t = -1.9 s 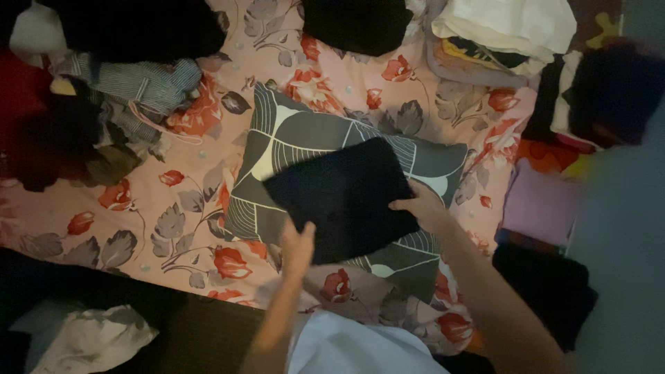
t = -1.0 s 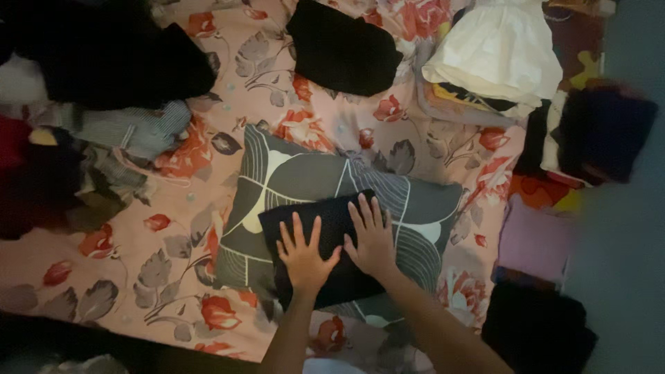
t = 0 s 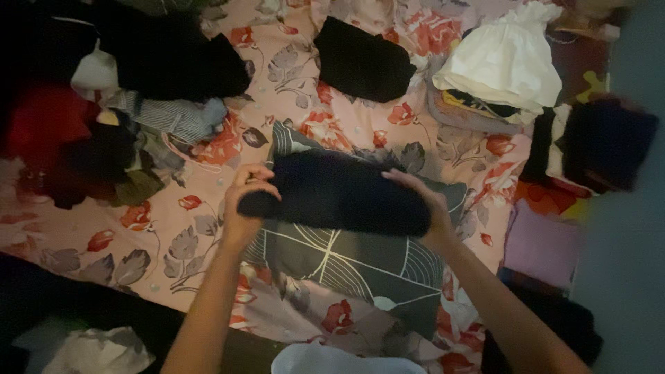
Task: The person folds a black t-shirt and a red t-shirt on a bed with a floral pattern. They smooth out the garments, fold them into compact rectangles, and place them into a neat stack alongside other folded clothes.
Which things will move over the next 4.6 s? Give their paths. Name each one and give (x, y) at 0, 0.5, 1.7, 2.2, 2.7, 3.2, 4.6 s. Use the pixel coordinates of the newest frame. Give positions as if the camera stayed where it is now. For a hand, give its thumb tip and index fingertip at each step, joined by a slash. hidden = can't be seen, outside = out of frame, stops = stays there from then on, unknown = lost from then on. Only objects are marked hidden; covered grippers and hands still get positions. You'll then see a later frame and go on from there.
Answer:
black t-shirt: (338, 194) (332, 224) (340, 224) (331, 226) (332, 225) (345, 205) (529, 48)
left hand: (271, 208)/(273, 189) (266, 249)/(274, 242) (345, 223)/(339, 194) (299, 218)/(277, 201) (302, 241)/(290, 246) (348, 201)/(334, 205) (499, 49)/(471, 15)
right hand: (388, 219)/(393, 179) (395, 243)/(374, 231) (354, 228)/(369, 199) (364, 233)/(396, 219) (369, 251)/(394, 245) (383, 245)/(397, 237) (564, 74)/(584, 102)

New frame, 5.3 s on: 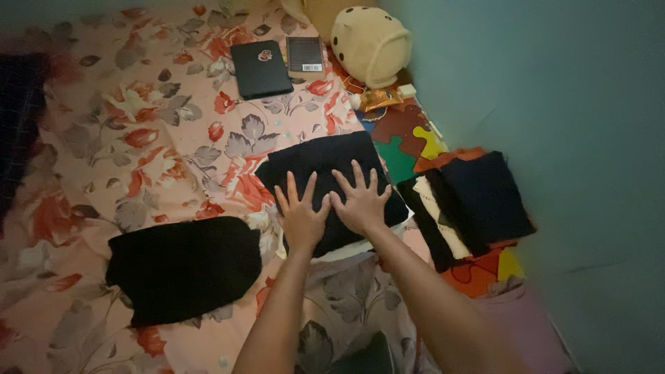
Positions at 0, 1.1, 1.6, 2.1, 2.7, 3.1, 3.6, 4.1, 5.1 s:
black t-shirt: (332, 189) (316, 165) (314, 167) (339, 166) (324, 131) (321, 131) (309, 134) (312, 123) (312, 123)
stack of white, yellow and grey folded clothes: (343, 249) (323, 225) (323, 227) (354, 221) (340, 186) (316, 180) stops
left hand: (331, 198)/(315, 173) (273, 212)/(288, 213) (261, 155)/(251, 146) (354, 185)/(337, 155) (342, 161)/(324, 128) (333, 171)/(323, 136) (303, 190)/(303, 142) (296, 183)/(281, 138) outside
right hand: (332, 195)/(336, 171) (349, 179)/(365, 159) (351, 178)/(370, 151) (354, 228)/(341, 224) (336, 194)/(330, 187) (336, 153)/(332, 132) (321, 150)/(317, 133) (317, 160)/(316, 130) outside

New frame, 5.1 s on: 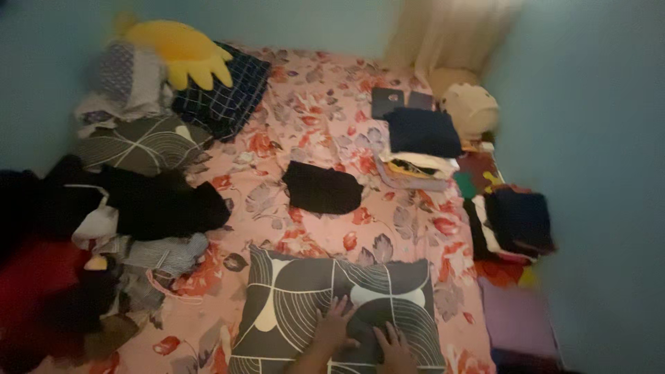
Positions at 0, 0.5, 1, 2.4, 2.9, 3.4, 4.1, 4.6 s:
red t-shirt: (42, 286) (42, 286) (42, 286) outside outside (101, 234) (258, 315) (385, 336)
left hand: (358, 348)/(355, 305) outside/(329, 362) (273, 352)/(271, 336) outside outside (88, 224)/(106, 191) (297, 204)/(300, 180) (299, 231)/(304, 208)
right hand: (376, 369)/(375, 326) outside/(379, 341) (272, 344)/(266, 322) (132, 294)/(132, 293) (32, 145)/(41, 151) (120, 96)/(103, 91) (309, 215)/(297, 187) (449, 233)/(450, 214)

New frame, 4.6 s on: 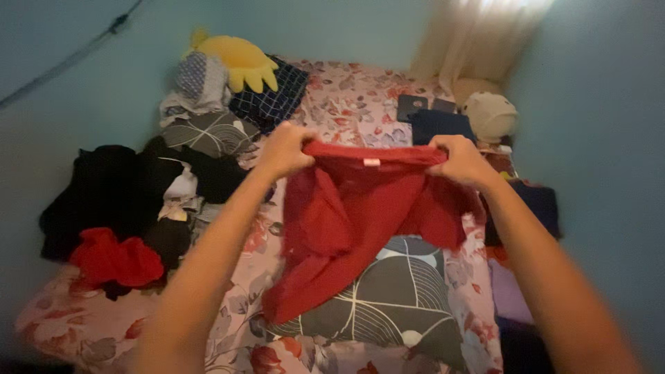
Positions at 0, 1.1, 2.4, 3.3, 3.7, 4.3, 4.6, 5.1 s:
red t-shirt: (359, 213) (458, 191) (350, 230) (370, 245) (367, 253) (369, 263) (364, 233) (362, 234)
left hand: (310, 158)/(316, 142) (387, 175)/(402, 156) (261, 277)/(268, 278) (351, 284)/(352, 273) (332, 303)/(314, 272) (273, 340)/(266, 356) (266, 249)/(279, 252) (281, 271)/(281, 275)
right hand: (428, 171)/(431, 156) (486, 66)/(490, 51) (453, 280)/(454, 270) (381, 288)/(381, 273) (456, 302)/(455, 298) (481, 328)/(483, 337) (483, 263)/(478, 268) (452, 273)/(459, 271)

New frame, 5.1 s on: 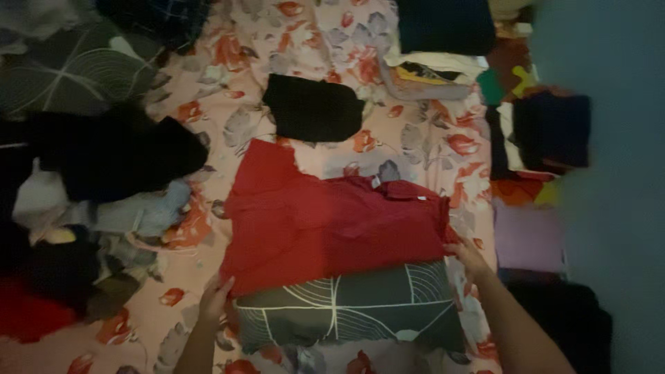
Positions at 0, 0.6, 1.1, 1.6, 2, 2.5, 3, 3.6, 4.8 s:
red t-shirt: (330, 229) (335, 226) (359, 184) (354, 209) (350, 204) (351, 222) (342, 224) (364, 141) (346, 255)
left hand: (235, 272)/(237, 271) (214, 271)/(224, 278) (104, 140)/(112, 140) (127, 160)/(137, 169) (99, 146)/(115, 136) (123, 173)/(121, 154) (116, 172)/(129, 170) (74, 125)/(77, 131) (228, 315)/(226, 296)
right hand: (443, 244)/(450, 234) (461, 239)/(467, 241) (580, 175)/(571, 168) (578, 188)/(567, 183) (573, 187)/(562, 191) (547, 186)/(541, 202) (552, 203)/(548, 211) (658, 146)/(642, 149) (298, 241)/(315, 231)

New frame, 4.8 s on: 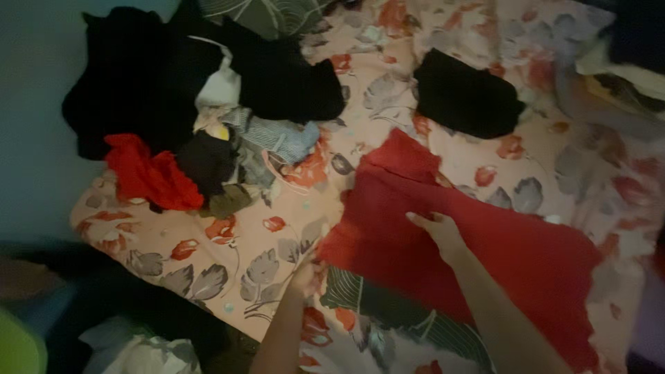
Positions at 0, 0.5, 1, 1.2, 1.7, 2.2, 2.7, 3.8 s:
red t-shirt: (457, 249) (440, 251) (438, 247) (436, 246) (450, 240) (455, 244) (463, 247) (495, 255)
left hand: (322, 262)/(323, 245) (302, 249)/(304, 245) (303, 241)/(310, 242) (309, 246)/(309, 249) (344, 213)/(340, 212) (340, 201)/(331, 205) (460, 237)/(459, 223) (494, 289)/(496, 260)
right hand: (413, 218)/(428, 215) (410, 203)/(413, 202) (411, 198)/(409, 202) (427, 218)/(432, 223) (533, 283)/(542, 279) (559, 282)/(566, 282) (588, 309)/(579, 304) (517, 297)/(529, 270)

